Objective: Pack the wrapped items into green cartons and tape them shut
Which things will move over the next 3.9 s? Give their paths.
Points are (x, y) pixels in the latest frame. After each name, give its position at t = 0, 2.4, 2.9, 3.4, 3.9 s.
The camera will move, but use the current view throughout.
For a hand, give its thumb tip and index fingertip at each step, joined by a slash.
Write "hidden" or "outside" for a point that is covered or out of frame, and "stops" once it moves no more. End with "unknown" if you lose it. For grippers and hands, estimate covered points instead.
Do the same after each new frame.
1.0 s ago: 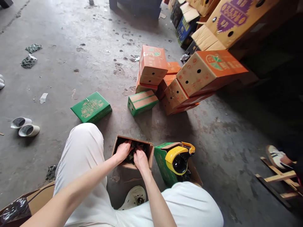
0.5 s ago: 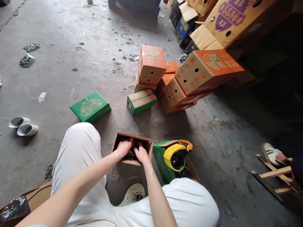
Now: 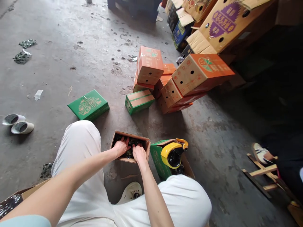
left hand: (129, 147)/(129, 140) (122, 145)/(117, 131) (121, 147)/(116, 132) (122, 147)/(116, 131) (121, 145)/(114, 133)
right hand: (134, 147)/(138, 145) (133, 144)/(137, 144) (133, 141)/(130, 137) (133, 147)/(129, 139) (126, 151)/(131, 138)

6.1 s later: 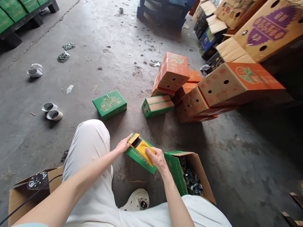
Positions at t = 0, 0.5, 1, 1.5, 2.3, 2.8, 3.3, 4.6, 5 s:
yellow tape dispenser: (143, 149) (144, 150) (142, 150) (144, 151) (146, 151) (150, 150) (147, 150) (141, 152) (141, 152)
right hand: (147, 148)/(152, 156) (146, 152)/(150, 157) (142, 150)/(144, 153) (146, 151)/(150, 156) (148, 150)/(147, 154) (153, 145)/(152, 153) (150, 149)/(149, 155) (142, 148)/(146, 155) (141, 149)/(145, 154)

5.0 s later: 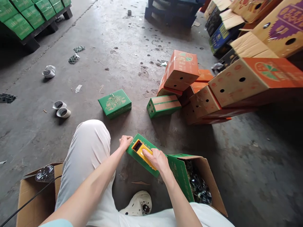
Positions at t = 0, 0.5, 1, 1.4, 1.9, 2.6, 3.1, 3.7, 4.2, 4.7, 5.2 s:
green carton: (143, 155) (147, 155) (148, 155) (151, 155) (150, 158) (145, 144) (143, 143) (141, 143) (141, 142) (143, 141) (142, 153)
yellow tape dispenser: (144, 153) (144, 153) (158, 164) (157, 164) (172, 177) (160, 167) (177, 196) (156, 167) (161, 168) (171, 170) (163, 170)
left hand: (131, 139)/(131, 138) (136, 137)/(138, 141) (135, 137)/(135, 139) (143, 154)/(148, 144) (144, 171)/(152, 149) (136, 154)/(151, 144) (135, 155)/(151, 146) (133, 155)/(152, 152) (138, 157)/(152, 146) (144, 142)/(141, 127) (146, 139)/(142, 143)
right hand: (144, 150)/(148, 156) (144, 149)/(148, 155) (159, 161)/(164, 170) (158, 162)/(164, 172) (170, 173)/(175, 184) (160, 164)/(162, 173) (177, 190)/(182, 206) (157, 163)/(158, 168) (161, 164)/(163, 168) (174, 164)/(172, 176) (167, 166)/(164, 175)

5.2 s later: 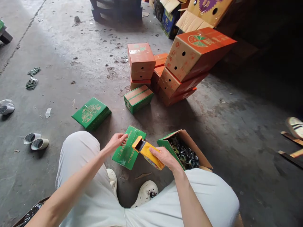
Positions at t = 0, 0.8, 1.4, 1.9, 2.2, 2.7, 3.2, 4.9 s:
yellow tape dispenser: (148, 153) (142, 154) (152, 158) (149, 157) (149, 157) (149, 156) (158, 163) (140, 153)
left hand: (128, 134)/(128, 139) (132, 143)/(130, 144) (118, 134)/(117, 136) (115, 134)/(116, 135) (121, 137)/(121, 138) (133, 141)/(128, 133) (130, 139)/(124, 132) unknown
right hand: (149, 149)/(152, 158) (142, 152)/(147, 159) (150, 156)/(158, 163) (147, 155)/(154, 162) (147, 155)/(153, 162) (147, 154)/(153, 162) (156, 162)/(164, 169) (140, 152)/(147, 157)

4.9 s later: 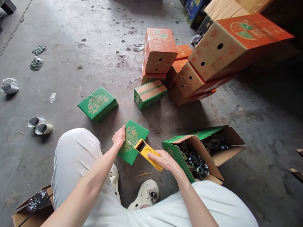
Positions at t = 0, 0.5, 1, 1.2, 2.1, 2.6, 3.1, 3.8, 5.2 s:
green carton: hidden hidden (126, 138) (119, 135) (115, 130) (134, 147) (128, 137) (130, 142) (122, 127)
yellow tape dispenser: (149, 154) (159, 159) (144, 150) (126, 137) (137, 144) (155, 164) (134, 145) (150, 160) (191, 145)
green carton: (192, 160) (192, 160) (192, 160) (192, 160) (192, 160) (192, 160) (192, 160) (192, 160) (198, 165)
right hand: (148, 154)/(155, 160) (156, 158)/(163, 164) (142, 150)/(148, 155) (125, 138)/(132, 144) (136, 144)/(141, 148) (150, 159)/(156, 168) (133, 144)/(137, 151) (149, 157)/(153, 165) (193, 150)/(183, 151)

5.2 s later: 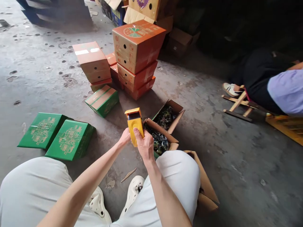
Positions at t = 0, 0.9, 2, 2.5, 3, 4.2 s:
yellow tape dispenser: (135, 125) (149, 124) hidden (136, 123) stops
green carton: (159, 139) (112, 147) stops
left hand: (135, 131)/(136, 133) (94, 140)/(95, 134) (105, 149)/(105, 137) (116, 153)/(116, 145) (114, 158)/(114, 156) (117, 146)/(119, 142)
right hand: (134, 128)/(134, 133) (150, 123)/(147, 129) unknown

